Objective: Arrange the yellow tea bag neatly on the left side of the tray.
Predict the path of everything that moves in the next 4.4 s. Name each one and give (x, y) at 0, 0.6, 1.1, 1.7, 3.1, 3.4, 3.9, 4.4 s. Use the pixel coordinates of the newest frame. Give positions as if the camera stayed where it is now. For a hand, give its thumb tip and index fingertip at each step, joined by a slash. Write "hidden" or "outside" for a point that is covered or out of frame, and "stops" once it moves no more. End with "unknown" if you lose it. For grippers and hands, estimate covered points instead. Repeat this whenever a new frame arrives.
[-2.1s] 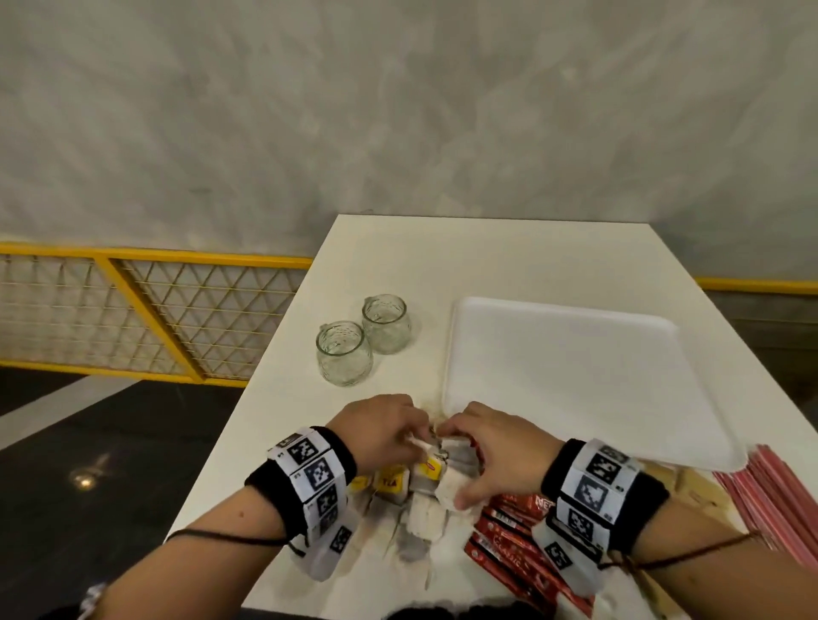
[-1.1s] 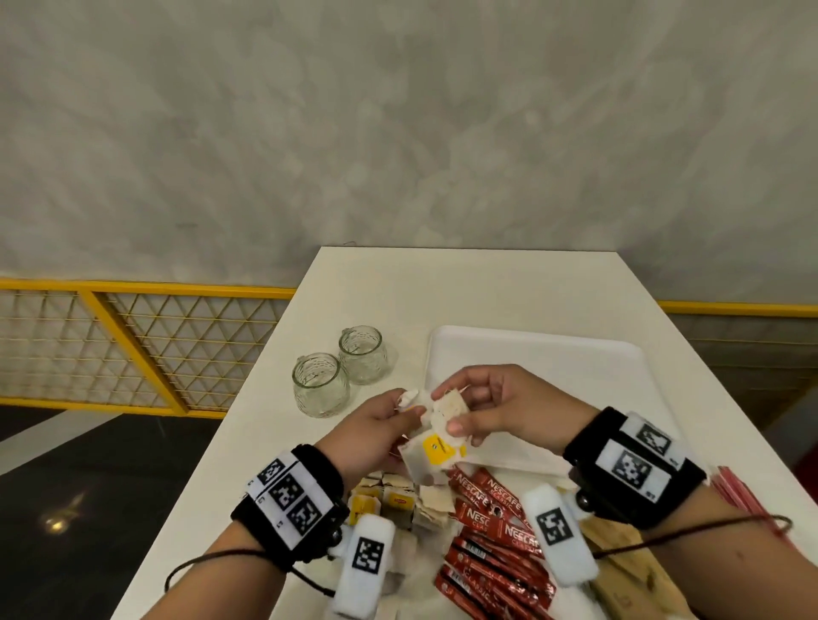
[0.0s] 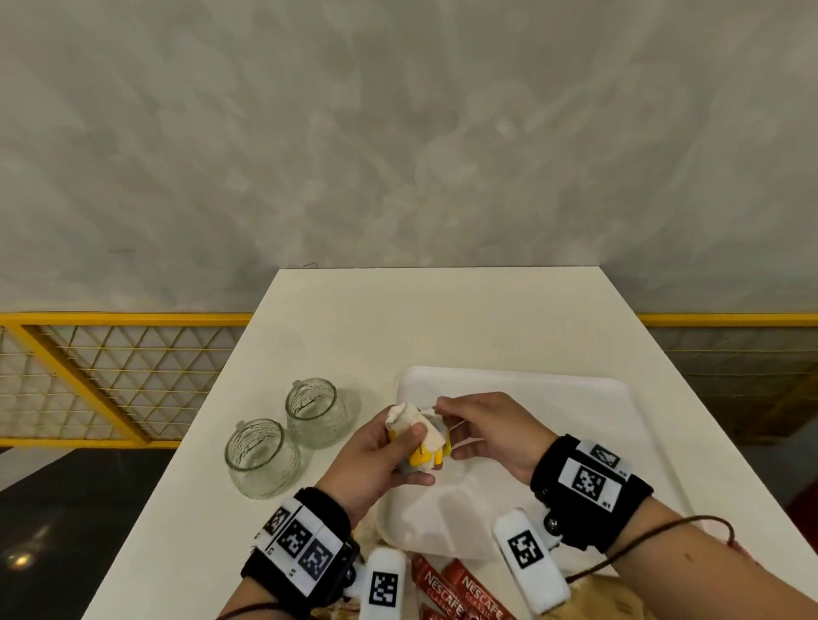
bunch of yellow-tagged tea bags: (417, 436) (395, 408) (386, 406) (379, 413) (412, 393) (407, 399) (402, 408) (441, 420)
yellow-tagged tea bag: hidden (445, 383) (419, 383) (410, 379) (415, 375) stops
yellow-tagged tea bag: hidden hidden hidden hidden (442, 400) (447, 432) (467, 443) (469, 423)
left hand: (422, 424)/(431, 416) (397, 397)/(401, 397) (389, 396)/(393, 396) (386, 404)/(388, 401) (427, 381)/(423, 397) (434, 392)/(438, 392) (430, 418)/(426, 414) (462, 420)/(451, 429)
right hand: (436, 401)/(427, 421) (449, 378)/(445, 380) (422, 370)/(423, 375) (415, 362)/(414, 357) (450, 400)/(437, 392) (469, 410)/(446, 389) (473, 389)/(450, 365) (489, 356)/(469, 329)

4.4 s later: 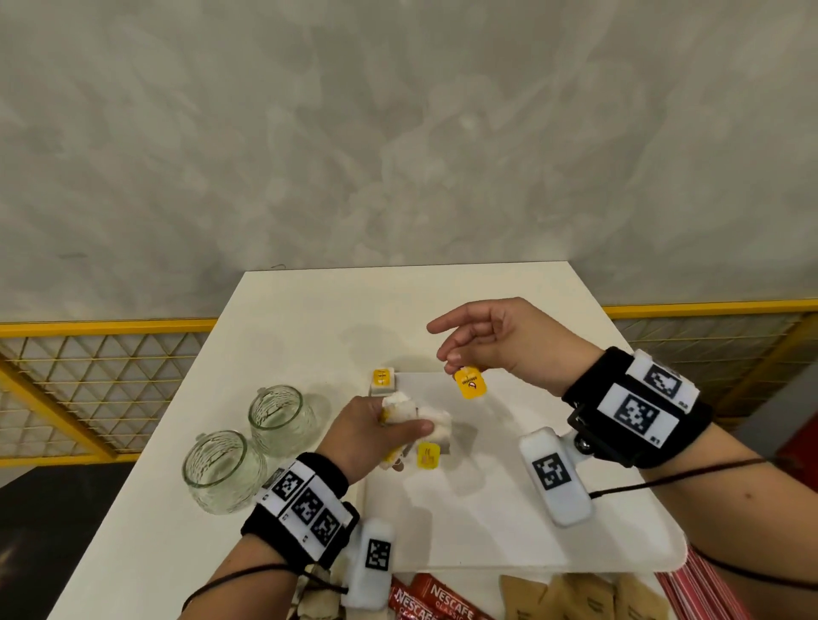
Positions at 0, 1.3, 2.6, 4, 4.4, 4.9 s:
bunch of yellow-tagged tea bags: (409, 424) (384, 397) (361, 384) (342, 389) hidden hidden
yellow-tagged tea bag: (436, 427) (421, 402) (403, 371) stops
yellow-tagged tea bag: hidden hidden (381, 398) hidden (429, 374) (429, 374)
yellow-tagged tea bag: hidden hidden hidden (372, 407) (395, 404) (418, 401)
left hand: (430, 424)/(419, 433) (414, 385)/(425, 390) (372, 380)/(383, 374) (368, 388)/(379, 386) (374, 377)/(399, 377) (413, 391)/(410, 392)
right hand: (453, 359)/(432, 332) (425, 384)/(425, 386) (375, 407)/(388, 400) (379, 386)/(376, 376) (407, 395)/(408, 397) (434, 397)/(434, 398)

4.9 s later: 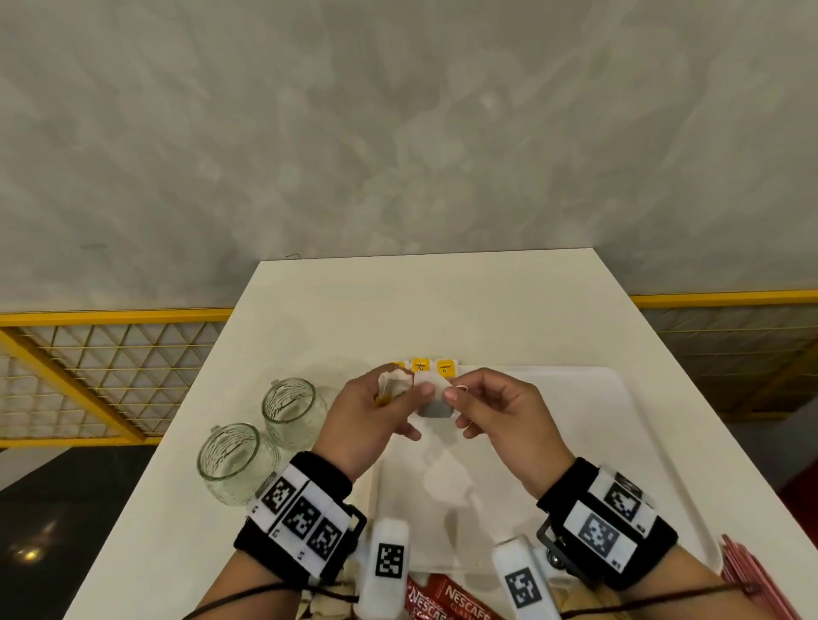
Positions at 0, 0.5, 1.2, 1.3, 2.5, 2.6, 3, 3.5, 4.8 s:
yellow-tagged tea bag: (433, 398) (431, 406) (426, 390) (428, 390) (399, 388) (399, 388) hidden hidden (400, 386)
yellow-tagged tea bag: (391, 385) (388, 380) (383, 374) (382, 375) (336, 400) (339, 401) (367, 392) (412, 404) (439, 424)
left hand: (428, 387)/(425, 388) (441, 382)/(439, 384) (412, 368)/(421, 381) (411, 369)/(424, 382) (343, 399)/(346, 371) (348, 400)/(352, 374) (357, 369)/(388, 372) (427, 401)/(448, 399) (365, 399)/(371, 392)
right hand: (450, 394)/(450, 395) (456, 392)/(431, 401) (431, 376)/(429, 378) (432, 369)/(432, 372) (407, 373)/(398, 368) (399, 372)/(397, 359) (374, 419)/(371, 396) (415, 398)/(410, 380) (442, 418)/(445, 414)

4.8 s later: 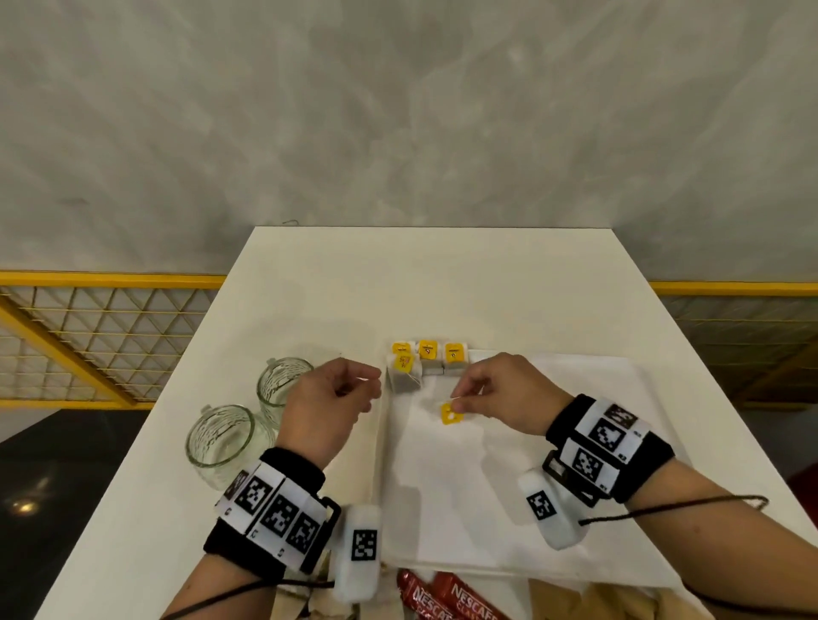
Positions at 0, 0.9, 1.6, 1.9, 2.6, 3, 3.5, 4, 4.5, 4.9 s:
yellow-tagged tea bag: (450, 415) (436, 373) stops
bunch of yellow-tagged tea bags: hidden hidden (338, 550) (322, 586) (303, 602) (356, 536) (406, 501) (428, 479) (396, 421) (387, 417)
yellow-tagged tea bag: hidden hidden hidden (375, 596) (410, 572) (419, 522) (467, 488) (463, 446) (460, 424) (466, 372)
left hand: (370, 386)/(377, 378) (389, 361)/(388, 378) (368, 439)/(365, 426) outside/(344, 573) (315, 595)/(282, 592) (349, 496)/(384, 501) (394, 481)/(417, 485) (452, 444)/(445, 455) (397, 391)/(402, 398) (388, 397)/(392, 394)
right hand: (451, 408)/(456, 405) (438, 355)/(439, 352) (398, 456)/(396, 438) outside/(359, 571) (401, 590)/(406, 574) (429, 549)/(410, 514) (477, 514)/(473, 454) (472, 472)/(471, 431) (465, 417)/(469, 418) (473, 367)/(477, 363)

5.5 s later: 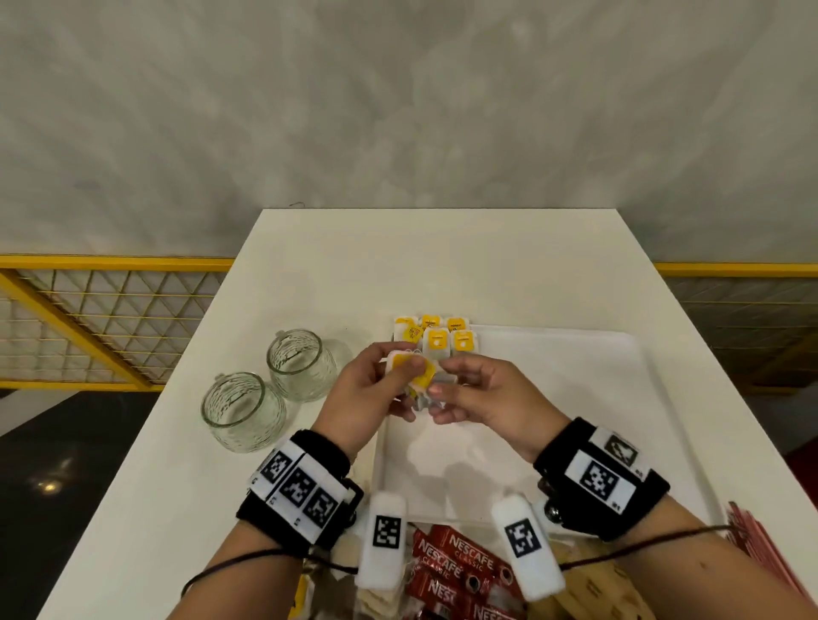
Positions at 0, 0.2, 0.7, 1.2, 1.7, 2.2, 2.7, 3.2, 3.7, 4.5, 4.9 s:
bunch of yellow-tagged tea bags: (413, 375) (412, 378) (421, 387) (395, 372) (354, 383) (346, 386) (364, 387) (362, 384) (364, 389) hidden hidden
yellow-tagged tea bag: hidden (449, 365) (466, 372) (485, 352) (412, 402) (405, 354) stops
yellow-tagged tea bag: hidden hidden hidden (418, 354) (373, 367) (369, 371) (396, 378) (447, 393) (432, 362) (434, 351) (434, 351)
yellow-tagged tea bag: hidden hidden hidden hidden hidden hidden hidden hidden hidden (443, 374) (459, 399)
yellow-tagged tea bag: hidden hidden hidden hidden hidden hidden hidden hidden hidden (382, 381) (412, 387)
left hand: (417, 361)/(418, 350) (431, 383)/(440, 375) (442, 381)/(447, 385) (403, 352)/(407, 365) (359, 364)/(363, 372) (354, 368)/(357, 375) (381, 368)/(384, 371) (378, 370)/(380, 367) (380, 376)/(379, 374) (420, 368)/(426, 368) (442, 390)/(442, 384)
right hand: (431, 391)/(431, 371) (450, 377)/(449, 364) (467, 358)/(460, 362) (494, 340)/(491, 341) (416, 386)/(420, 387) (413, 343)/(419, 346) (391, 356)/(389, 353) (449, 372)/(443, 376) (436, 341)/(429, 344) (441, 397)/(448, 369) (463, 389)/(467, 390)

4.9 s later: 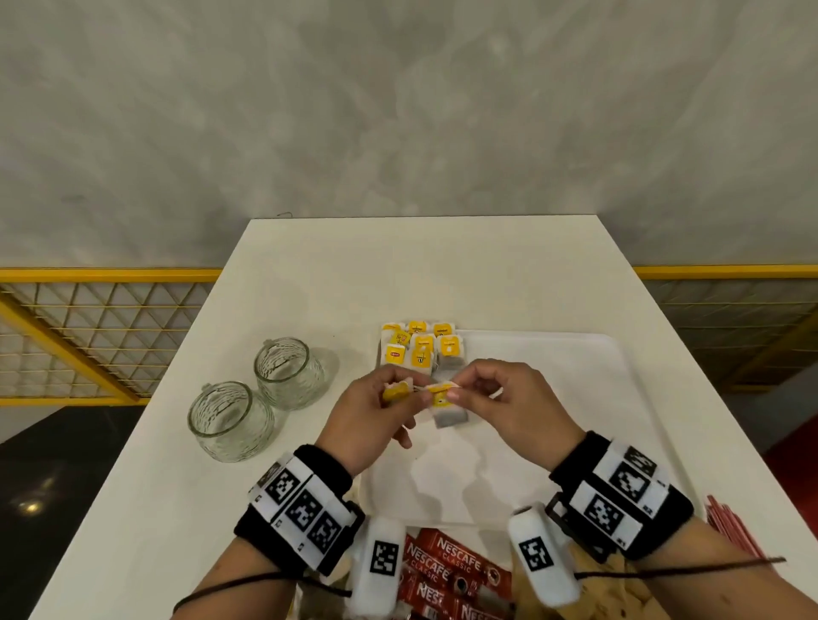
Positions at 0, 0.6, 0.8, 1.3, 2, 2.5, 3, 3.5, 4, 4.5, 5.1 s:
yellow-tagged tea bag: (446, 403) (455, 368) (453, 363) (454, 357) (456, 348) stops
yellow-tagged tea bag: (397, 391) (361, 386) (361, 386) (398, 385) (391, 389) (390, 370) (384, 390) stops
yellow-tagged tea bag: hidden hidden hidden hidden hidden hidden (340, 574) (366, 573) (323, 512) (271, 485) (324, 455)
yellow-tagged tea bag: hidden hidden hidden hidden hidden hidden hidden hidden outside (326, 597) (388, 496)
left hand: (427, 393)/(428, 387) (364, 381)/(379, 364) (362, 383)/(373, 372) (402, 384)/(388, 354) (343, 379)/(350, 376) (332, 378)/(338, 373) (322, 561)/(323, 554) (336, 616)/(339, 585) (361, 556)/(358, 532) (302, 497)/(296, 504) (356, 469)/(364, 458)
right hand: (447, 392)/(451, 393) (461, 361)/(469, 355) (458, 356)/(466, 350) (397, 372)/(400, 370) (391, 381)/(395, 381) (394, 363)/(402, 347) (354, 610)/(367, 570) (365, 586)/(374, 568) (315, 539)/(321, 522) (351, 589)/(341, 574) (419, 470)/(411, 472)

